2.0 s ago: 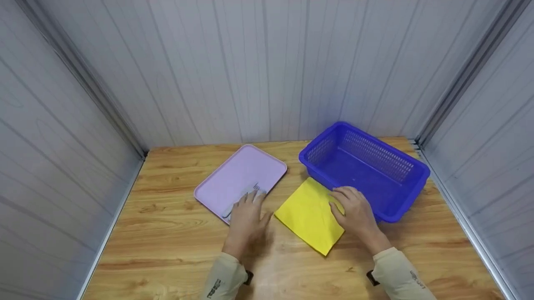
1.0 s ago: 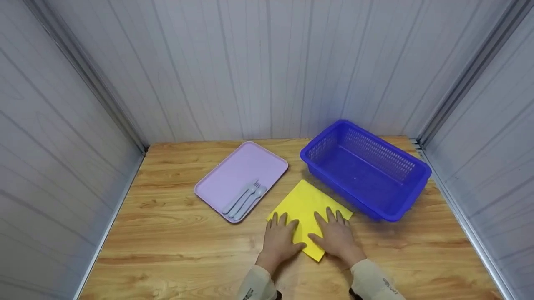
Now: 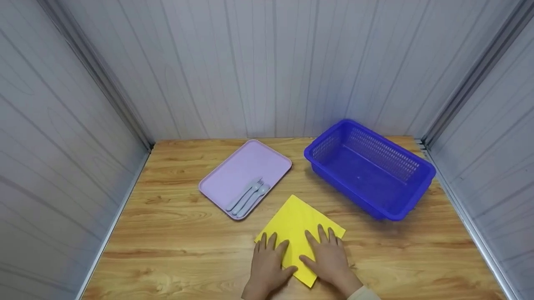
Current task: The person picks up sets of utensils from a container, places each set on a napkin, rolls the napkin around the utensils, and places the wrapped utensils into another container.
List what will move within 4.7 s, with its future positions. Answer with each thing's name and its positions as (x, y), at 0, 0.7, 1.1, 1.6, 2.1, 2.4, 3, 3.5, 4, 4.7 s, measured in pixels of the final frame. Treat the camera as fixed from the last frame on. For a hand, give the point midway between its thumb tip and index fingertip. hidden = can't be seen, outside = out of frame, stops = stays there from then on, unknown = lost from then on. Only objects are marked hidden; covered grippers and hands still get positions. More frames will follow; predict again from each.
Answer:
gray plastic knife: (242, 195) (242, 195) (242, 195) (245, 191) (244, 189) (249, 194) (281, 214) (288, 229) (289, 234) (289, 235)
left hand: (291, 253) (245, 204) (232, 195) (235, 201) (236, 203) (240, 203) (278, 225) (288, 241) (291, 248) (290, 248)

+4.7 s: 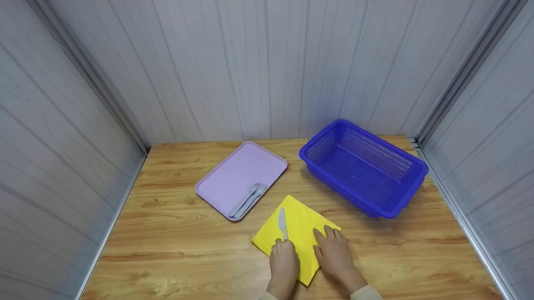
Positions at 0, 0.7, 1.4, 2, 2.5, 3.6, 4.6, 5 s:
gray plastic fork: (244, 202) (244, 202) (246, 198) (242, 193) (243, 192) (291, 224) (293, 227) (293, 228)
left hand: (286, 248) (244, 213) (238, 203) (234, 202) (239, 199) (291, 232) (292, 234) (293, 236)

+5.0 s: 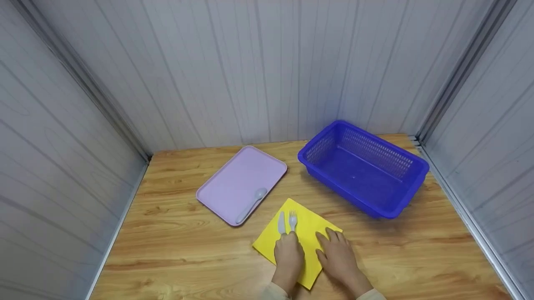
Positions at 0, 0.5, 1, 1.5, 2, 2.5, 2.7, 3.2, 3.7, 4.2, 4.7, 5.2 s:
gray plastic spoon: (252, 206) (252, 206) (252, 206) (252, 206) (253, 205) (253, 203) (252, 202) (244, 197) (245, 192) (242, 192) (256, 192) (285, 209)
left hand: (294, 240) (285, 232) (253, 207) (241, 203) (244, 208) (246, 211) (244, 211) (238, 205) (244, 198) (241, 195) (255, 201) (285, 220)

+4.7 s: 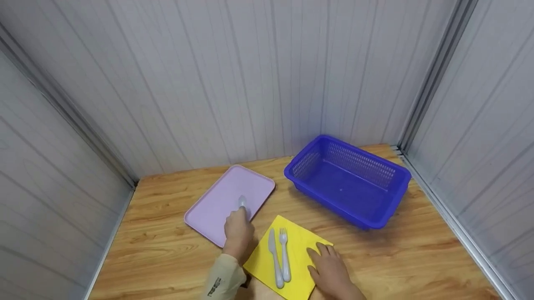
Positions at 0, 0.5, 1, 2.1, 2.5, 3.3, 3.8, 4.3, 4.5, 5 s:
gray plastic spoon: (243, 211) (273, 226) (296, 240) (291, 250) stops
left hand: (244, 220) (274, 237) (298, 248) (280, 249) (269, 260) (271, 269) (275, 270) (279, 267) (278, 268) (296, 278)
right hand: (305, 256) (305, 256) (305, 256) (305, 257) (304, 257) (305, 278) (298, 270) (296, 265) stops

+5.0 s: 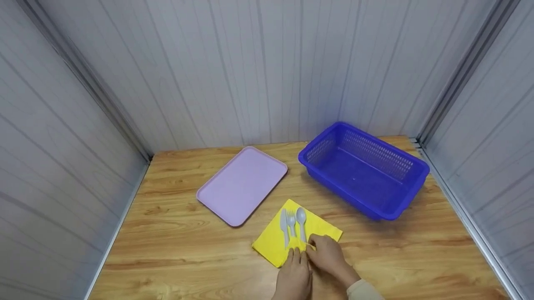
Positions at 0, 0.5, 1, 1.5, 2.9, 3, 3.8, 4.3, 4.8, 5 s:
yellow napkin: (296, 237) (295, 235) (295, 235) (292, 236) (284, 234) stops
right hand: (306, 246) (315, 236) (328, 233) (316, 233) (278, 238) (280, 238) (286, 229) (292, 223) (288, 218) (288, 216)

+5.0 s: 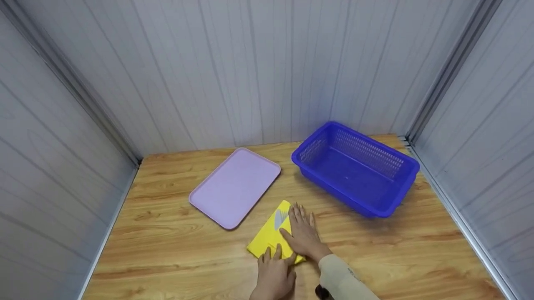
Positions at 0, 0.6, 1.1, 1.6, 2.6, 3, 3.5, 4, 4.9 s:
yellow napkin: (279, 234) (279, 234) (280, 233) (278, 234) (285, 232) stops
left hand: (293, 262) (292, 260) (277, 251) (257, 239) (277, 243) (291, 238) (296, 235) (300, 237) (300, 239)
right hand: (283, 217) (279, 230) (279, 243) (278, 243) (280, 242) (290, 232) (290, 235) (295, 234) (299, 234)

